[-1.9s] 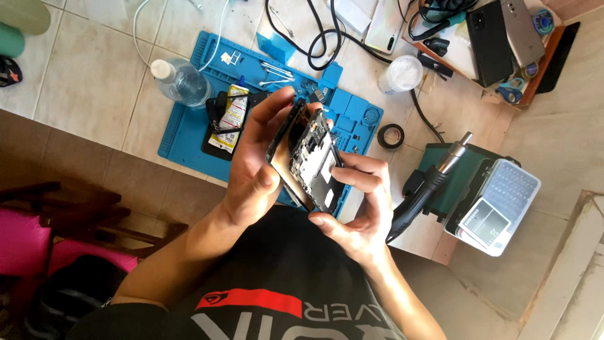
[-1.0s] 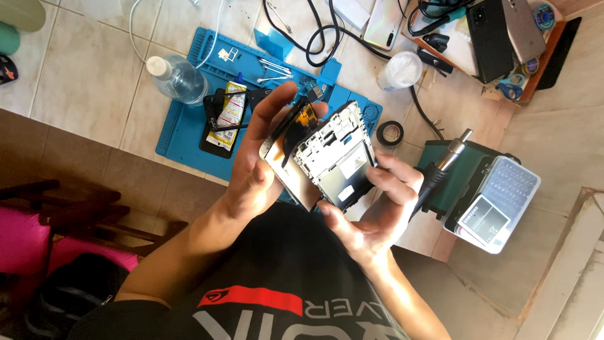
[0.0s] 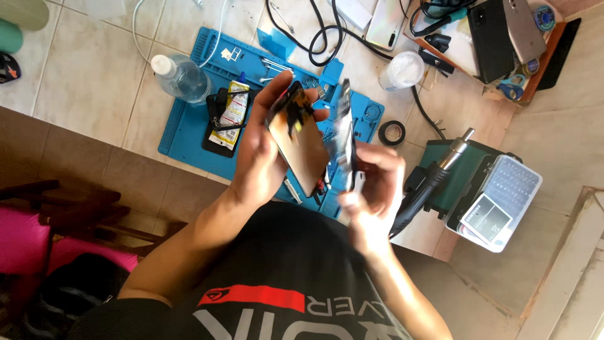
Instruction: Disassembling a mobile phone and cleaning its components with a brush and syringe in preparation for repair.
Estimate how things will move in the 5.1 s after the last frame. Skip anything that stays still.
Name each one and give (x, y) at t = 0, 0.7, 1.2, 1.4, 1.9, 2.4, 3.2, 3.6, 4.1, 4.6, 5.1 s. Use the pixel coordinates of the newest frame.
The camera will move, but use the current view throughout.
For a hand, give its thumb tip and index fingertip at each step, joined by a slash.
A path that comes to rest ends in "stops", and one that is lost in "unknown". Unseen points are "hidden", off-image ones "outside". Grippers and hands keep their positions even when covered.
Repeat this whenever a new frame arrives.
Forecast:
phone display panel with copper backing: (298, 140) (260, 146) (237, 137) (234, 130) (213, 121) (215, 119) (215, 108) (201, 122) (201, 115) (209, 133) (212, 137)
grey metal phone midframe: (345, 137) (316, 143) (293, 131) (315, 152) (306, 146) (301, 138) stops
small syringe with green needle hub: (292, 191) (292, 191) (292, 191) (292, 191) (292, 191) (292, 191) (319, 170) (353, 134) (332, 104) (291, 95) (289, 89)
left hand: (267, 138)/(289, 79) (221, 88)/(286, 82) (202, 88)/(263, 81) (201, 83)/(259, 82) (177, 72)/(238, 73) (174, 67)/(238, 66) (168, 42)/(246, 50) (157, 47)/(250, 58) (161, 47)/(245, 60) (154, 60)/(260, 83) (173, 60)/(264, 85)
right hand: (346, 196)/(363, 155) (358, 159)/(302, 160) (349, 159)/(299, 154) (342, 177)/(333, 180) (318, 177)/(326, 170) (316, 177)/(331, 165) (317, 172)/(317, 167) (365, 146)/(370, 146) (339, 102)/(350, 110) (294, 84)/(313, 93) (287, 75)/(309, 86)

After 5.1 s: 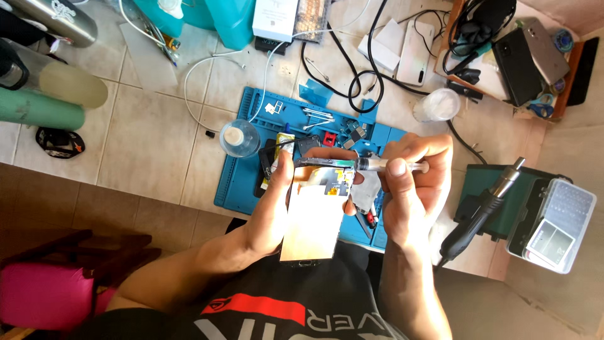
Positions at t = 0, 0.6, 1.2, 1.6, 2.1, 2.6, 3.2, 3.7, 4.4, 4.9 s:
phone display panel with copper backing: (316, 212) (311, 209) (313, 208) (315, 207) (316, 208) (315, 208) (316, 206) (318, 206) (316, 204) (298, 190)
small syringe with green needle hub: (387, 165) (377, 162) (381, 161) (390, 162) (395, 168) (410, 170) (428, 171) (417, 171) (419, 168) (404, 168)
left hand: (282, 151)/(352, 157) (270, 148)/(349, 156) (270, 147)/(347, 155) (273, 148)/(347, 154) (284, 150)/(347, 159) (281, 150)/(341, 157) (282, 148)/(343, 158) (285, 149)/(344, 157) (283, 147)/(342, 154) (262, 131)/(320, 137)
right hand: (397, 161)/(406, 161) (387, 158)/(399, 160) (392, 157)/(405, 159) (403, 158)/(415, 164) (405, 161)/(417, 167) (419, 162)/(432, 171) (439, 163)/(450, 174) (424, 165)/(439, 174) (429, 162)/(441, 171) (418, 166)/(426, 172)

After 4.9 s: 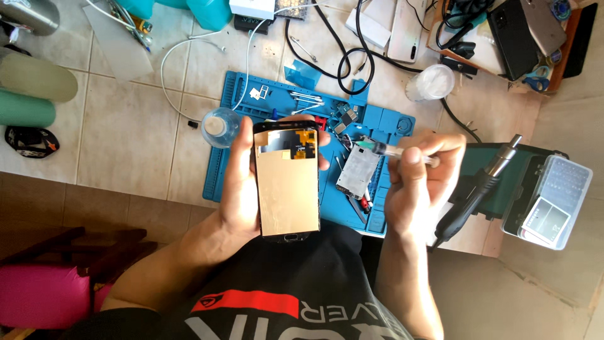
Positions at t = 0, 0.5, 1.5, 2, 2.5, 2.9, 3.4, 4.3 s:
phone display panel with copper backing: (287, 180) (285, 158) (314, 198) (310, 203) (309, 194) (306, 190) (300, 184) (294, 168)
small syringe with green needle hub: (398, 153) (381, 150) (424, 170) (416, 171) (414, 175) (409, 180) (397, 183) (392, 185)
left hand: (245, 119)/(308, 123) (221, 112)/(285, 105) (277, 159)/(339, 167) (277, 167)/(337, 170) (272, 160)/(330, 161) (265, 159)/(330, 162) (256, 155)/(319, 149) (249, 147)/(307, 133)
right hand: (413, 150)/(421, 156) (367, 167)/(391, 161) (446, 170)/(449, 175) (430, 165)/(436, 171) (427, 169)/(434, 175) (422, 175)/(428, 179) (408, 178)/(416, 186) (402, 179)/(411, 184)

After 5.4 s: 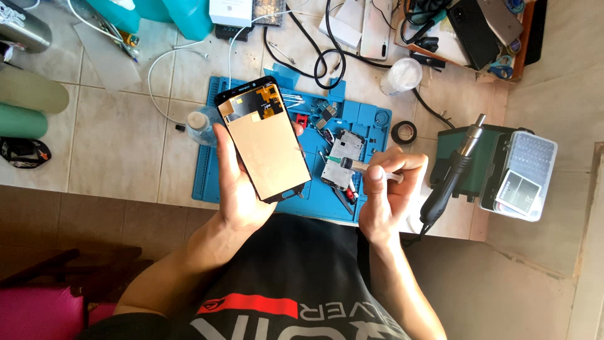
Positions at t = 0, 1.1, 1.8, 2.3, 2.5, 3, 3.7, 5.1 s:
phone display panel with copper backing: (263, 140) (246, 136) (252, 128) (259, 131) (260, 131) (262, 130) (273, 132) (266, 128)
small syringe with green needle hub: (366, 169) (356, 172) (365, 180) (363, 188) (363, 188) (362, 193) (348, 194) (364, 186)
left hand: (222, 120)/(274, 112) (197, 129)/(252, 114) (204, 120)/(264, 98) (214, 117)/(266, 98) (213, 117)/(265, 101) (216, 116)/(270, 102) (226, 116)/(290, 108) (217, 114)/(281, 106)
right hand: (376, 164)/(385, 169) (367, 167)/(373, 170) (374, 179)/(383, 184) (373, 180)/(381, 186) (370, 180)/(379, 185) (369, 186)/(377, 191) (352, 189)/(363, 193) (370, 178)/(380, 185)

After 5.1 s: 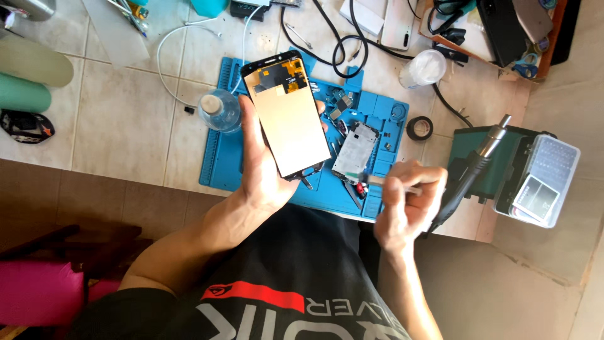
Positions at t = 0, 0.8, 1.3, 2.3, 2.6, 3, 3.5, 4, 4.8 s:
phone display panel with copper backing: (287, 115) (308, 160) (318, 171) (339, 166) (326, 156) (321, 156) (319, 158) (318, 153) (314, 147)
small syringe with green needle hub: (385, 182) (372, 144) (354, 129) (399, 134) (415, 148) (415, 157) (409, 158) (410, 155) (382, 163)
left hand: (238, 97)/(303, 93) (333, 203)/(279, 132) (333, 198)/(306, 187) (302, 147)/(359, 168) (287, 150)/(348, 163) (280, 153)/(342, 159) (279, 158)/(340, 159) (277, 152)/(335, 148) (275, 144)/(332, 146)
right hand: (392, 175)/(401, 182) (370, 156)/(378, 151) (362, 143)/(364, 141) (384, 136)/(409, 137) (433, 151)/(434, 153) (430, 157)/(433, 161) (422, 157)/(425, 160) (420, 152)/(424, 157) (380, 168)/(395, 175)

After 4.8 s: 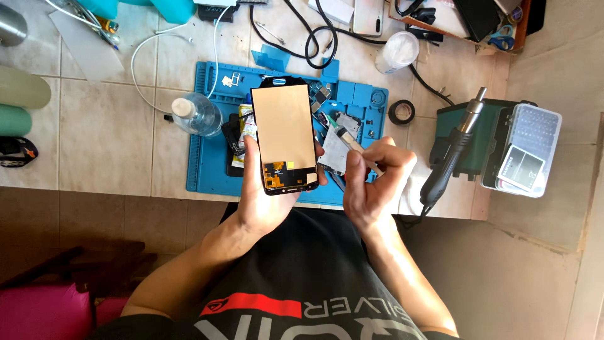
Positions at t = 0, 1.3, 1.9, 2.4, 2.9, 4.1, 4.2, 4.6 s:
phone display panel with copper backing: (285, 136) (269, 123) (257, 108) (252, 104) (240, 100) (273, 103) (284, 105) (326, 112)
small syringe with green needle hub: (354, 144) (347, 168) (349, 181) (350, 194) (339, 175) (303, 179) (303, 179) hidden
left hand: (245, 138)/(303, 134) (230, 128)/(289, 119) (217, 117)/(278, 105) (210, 111)/(272, 102) (208, 112)/(258, 78) (237, 99)/(301, 82) (247, 102)/(311, 83) (297, 120)/(345, 90)
right hand: (352, 151)/(367, 155) (348, 172)/(360, 176) (346, 185)/(360, 188) (346, 199)/(359, 203) (338, 184)/(353, 190) (341, 185)/(353, 182) (348, 177)/(358, 174) (343, 168)/(351, 165)

